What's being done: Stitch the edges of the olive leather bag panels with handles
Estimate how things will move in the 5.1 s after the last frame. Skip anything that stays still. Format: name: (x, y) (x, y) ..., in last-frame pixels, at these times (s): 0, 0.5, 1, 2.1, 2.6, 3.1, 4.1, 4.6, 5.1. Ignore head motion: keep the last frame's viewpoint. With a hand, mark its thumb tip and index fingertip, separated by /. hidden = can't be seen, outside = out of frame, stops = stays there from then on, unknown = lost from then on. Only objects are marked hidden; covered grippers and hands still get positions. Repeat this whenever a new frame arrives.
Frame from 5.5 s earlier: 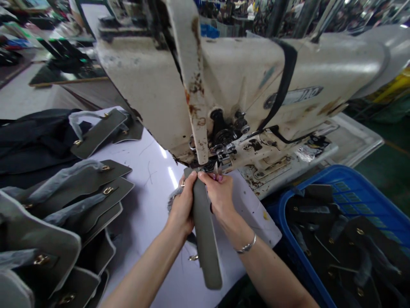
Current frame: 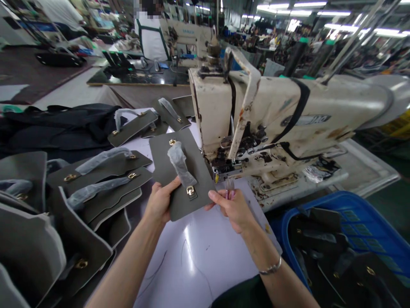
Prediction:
olive leather panel with wrapped handle: (189, 160) (189, 160) (189, 160) (189, 160) (189, 160) (189, 160) hidden hidden (174, 92)
olive leather panel with wrapped handle: (181, 173) (189, 160) (187, 157) (171, 157) (157, 194) (159, 202) (181, 195) (181, 195) (190, 192)
pink thread snips: (230, 192) (228, 178) (228, 179) (220, 178) (227, 178) (230, 178) (198, 182) (198, 176) (236, 187)
left hand: (185, 177)/(177, 175) (192, 160)/(187, 158) (193, 155)/(188, 154) (186, 164)/(177, 159) unknown
right hand: (209, 191)/(215, 206) (213, 173)/(211, 186) (210, 173)/(209, 186) (209, 171)/(209, 181) (214, 175)/(219, 188) (215, 176)/(218, 187) (200, 171)/(186, 174) (199, 165)/(192, 167) (220, 184)/(217, 189)

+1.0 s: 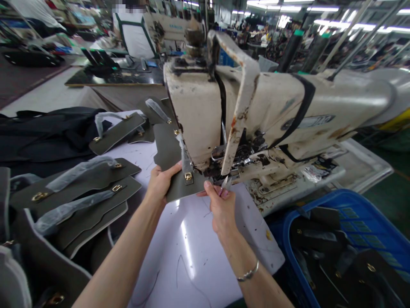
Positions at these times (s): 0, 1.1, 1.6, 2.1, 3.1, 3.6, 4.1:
olive leather panel with wrapped handle: (180, 170) (180, 170) (180, 170) (180, 170) hidden hidden (157, 92)
olive leather panel with wrapped handle: (178, 164) (159, 166) (142, 212) (146, 220) (173, 209) (173, 209) (182, 204)
pink thread snips: (224, 187) (215, 186) (223, 186) (227, 186) (191, 193) (191, 186) (233, 197)
left hand: (185, 162)/(179, 161) (177, 173)/(167, 167) unknown
right hand: (204, 181)/(204, 196) (203, 179)/(204, 190) (209, 183)/(215, 197) (210, 184)/(214, 196) (193, 179)/(176, 185) (192, 173)/(184, 177) (215, 195)/(213, 199)

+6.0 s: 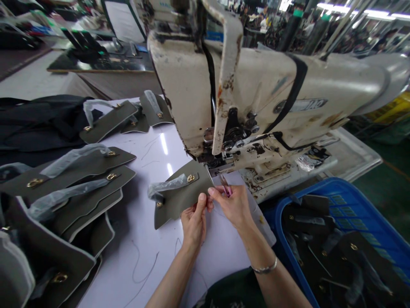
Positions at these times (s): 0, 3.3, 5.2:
olive leather panel with wrapped handle: (181, 192) (160, 211) (209, 209)
pink thread snips: hidden (213, 175) (224, 181)
left hand: (205, 195)/(209, 202) (199, 166)/(194, 171) (210, 192)/(210, 190)

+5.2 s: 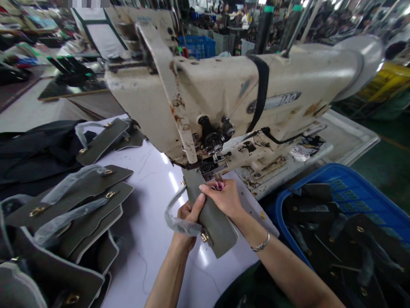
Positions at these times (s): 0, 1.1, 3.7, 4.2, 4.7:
olive leather panel with wrapped handle: (208, 212) (208, 206) (176, 192) (177, 192) (184, 193)
pink thread snips: (218, 183) (226, 176) (214, 172) (215, 172) (206, 177)
left hand: (205, 196)/(208, 194) (199, 183)/(199, 183) unknown
right hand: (201, 187)/(202, 190) (205, 186)/(212, 190) (196, 173)/(198, 176) (196, 173)/(198, 174) (189, 178)/(192, 177)

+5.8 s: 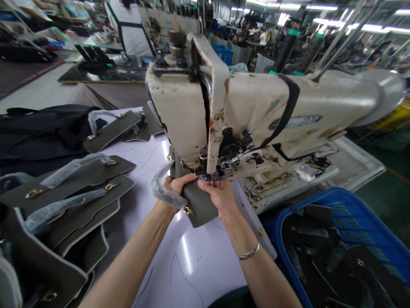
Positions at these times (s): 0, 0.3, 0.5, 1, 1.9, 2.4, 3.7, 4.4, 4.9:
olive leather panel with wrapped handle: (194, 193) (194, 194) (192, 191) (192, 189) (191, 184) (192, 183) (185, 174) (178, 171) (158, 176)
pink thread snips: (217, 182) (217, 182) (217, 185) (224, 179) (225, 176) (223, 179) (218, 190) (209, 189) (212, 187)
left hand: (197, 174)/(193, 172) (197, 174)/(194, 172) (197, 176)/(196, 172) (198, 178)/(190, 177) (203, 176)/(195, 172) (200, 171)/(196, 165) (189, 153)/(186, 152) (183, 149)/(182, 149) (173, 171)/(165, 169)
right hand: (197, 182)/(200, 183) (198, 182)/(199, 180) (198, 184)/(201, 185) (209, 184)/(216, 191) (211, 181)/(226, 188) (206, 184)/(213, 188) (199, 185)/(202, 197) (197, 180)/(195, 193) (199, 179)/(197, 189)

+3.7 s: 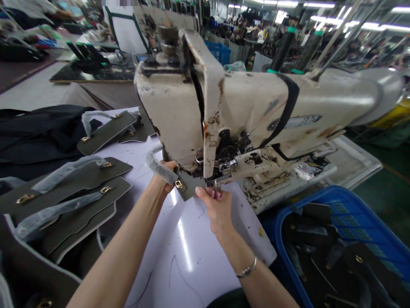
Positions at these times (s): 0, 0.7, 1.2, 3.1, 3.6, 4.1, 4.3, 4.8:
olive leather panel with wrapped handle: (183, 175) (175, 173) (154, 179) (148, 205) (160, 202) (151, 196) (151, 196) (144, 212)
pink thread snips: (217, 192) (208, 190) (210, 189) (217, 193) (216, 191) (211, 188) (207, 186) (207, 185)
left hand: (187, 154)/(183, 153) (180, 151)/(179, 150) (170, 172)/(162, 171) (195, 184)/(195, 182) unknown
right hand: (197, 187)/(201, 199) (195, 182)/(194, 195) (197, 181)/(196, 191) (203, 190)/(209, 201) (201, 187)/(198, 194) (199, 179)/(193, 190) (196, 179)/(193, 188) (195, 177)/(191, 186)

